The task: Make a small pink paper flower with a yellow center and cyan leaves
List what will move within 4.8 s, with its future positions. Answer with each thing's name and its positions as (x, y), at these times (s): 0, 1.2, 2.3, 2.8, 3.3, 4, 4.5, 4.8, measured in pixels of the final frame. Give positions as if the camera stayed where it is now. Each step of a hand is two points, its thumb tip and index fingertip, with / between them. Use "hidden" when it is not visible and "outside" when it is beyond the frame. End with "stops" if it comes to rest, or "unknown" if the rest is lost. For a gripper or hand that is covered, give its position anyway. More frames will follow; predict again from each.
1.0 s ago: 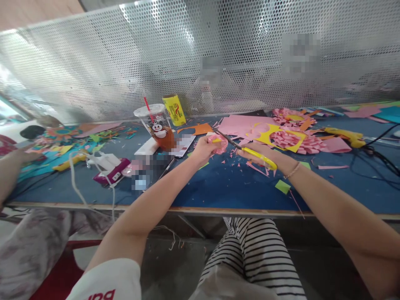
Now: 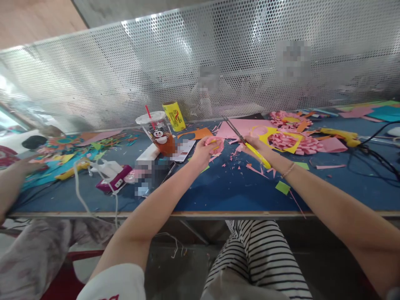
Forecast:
pink paper flower with yellow center: (214, 146) (217, 142) (226, 152) (230, 148) (231, 145) (232, 144) (232, 149) (231, 149)
scissors with yellow and red handles: hidden (239, 153) (243, 147) (248, 143) (250, 141) (257, 137) (253, 140) (253, 139)
left hand: (223, 141)/(221, 144) (223, 138)/(218, 139) (233, 150)/(230, 148) (227, 144)/(227, 144) (231, 150)/(229, 145) (221, 145)/(226, 141) (230, 150)/(228, 140) (231, 149)/(227, 144)

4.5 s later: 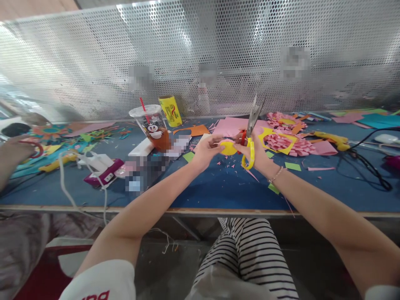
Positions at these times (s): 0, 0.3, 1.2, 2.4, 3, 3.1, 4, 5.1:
pink paper flower with yellow center: (227, 148) (226, 148) (214, 139) (215, 139) (216, 140) (216, 140) (219, 140) (222, 147)
scissors with yellow and red handles: (249, 139) (248, 138) (239, 143) (241, 143) (242, 142) (242, 142) hidden (244, 144)
left hand: (226, 148)/(223, 138) (226, 147)/(222, 142) (217, 141)/(208, 138) (217, 140)/(209, 138) (217, 140)/(209, 138) (217, 140)/(209, 138) (219, 143)/(212, 138) (226, 151)/(223, 143)
right hand: (234, 144)/(237, 130) (234, 144)/(238, 131) (232, 151)/(236, 139) (233, 148)/(238, 141) stops

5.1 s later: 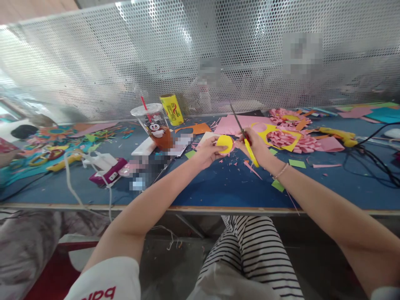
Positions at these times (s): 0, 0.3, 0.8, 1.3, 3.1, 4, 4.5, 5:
pink paper flower with yellow center: (224, 145) (219, 141) (220, 142) (220, 141) (223, 142) (228, 145) (226, 152) (230, 159)
scissors with yellow and red handles: (246, 141) (245, 142) (245, 143) (245, 143) hidden (268, 145) stops
left hand: (228, 149)/(225, 140) (220, 141)/(221, 137) (221, 144)/(222, 138) (221, 144)/(222, 138) (223, 148)/(224, 144) (226, 142)/(219, 141) (229, 147)/(226, 147) (229, 155)/(229, 154)
right hand: (236, 143)/(236, 135) (247, 145)/(241, 135) stops

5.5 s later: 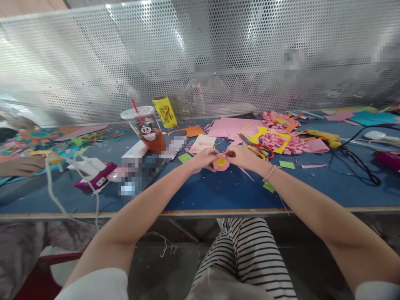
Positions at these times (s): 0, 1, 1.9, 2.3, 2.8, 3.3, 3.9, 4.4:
scissors with yellow and red handles: (258, 148) (258, 148) (253, 147) (258, 145) (264, 142) (265, 140) (269, 135) (256, 144)
large pink paper sheet: (230, 128) (230, 128) (230, 128) (230, 128) (230, 128) (234, 126) (235, 127) (220, 126)
left hand: (221, 159)/(221, 158) (223, 152)/(220, 157) (217, 158)/(218, 158) (215, 156)/(216, 153) (217, 138)/(219, 133) (218, 134)/(217, 135) (214, 130)/(215, 131) (216, 134)/(213, 135)
right hand: (226, 158)/(226, 159) (227, 154)/(227, 156) (248, 149)/(255, 150) unknown

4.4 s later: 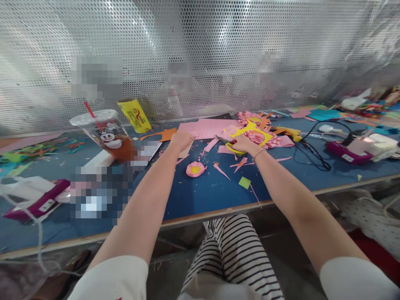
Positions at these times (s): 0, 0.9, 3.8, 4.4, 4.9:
cyan paper sheet: (323, 114) (323, 114) (312, 83) (214, 109) (199, 107)
left hand: (193, 137)/(191, 138) (174, 139)/(169, 137) (166, 123)/(165, 120) (205, 109)/(206, 110) (189, 120)/(186, 123)
right hand: (229, 146)/(232, 147) (228, 146)/(232, 146) (333, 58)/(329, 55) (234, 124)/(229, 126) (240, 137)/(241, 137)

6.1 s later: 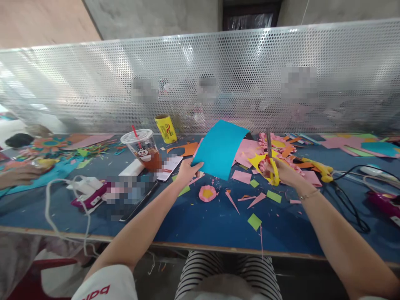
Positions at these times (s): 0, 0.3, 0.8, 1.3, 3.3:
scissors with yellow and red handles: (271, 161) (275, 162) (279, 162) (277, 164) (256, 171)
cyan paper sheet: (219, 149) (232, 165) (234, 156) (228, 155) (216, 140)
left hand: (205, 163)/(200, 169) (211, 174)/(204, 177) (214, 172)/(215, 168) (214, 170)/(213, 166) (203, 161)/(201, 170)
right hand: (262, 167)/(265, 167) (263, 160)/(266, 162) (261, 161)/(272, 165) (258, 164)/(266, 167) (246, 172)/(252, 173)

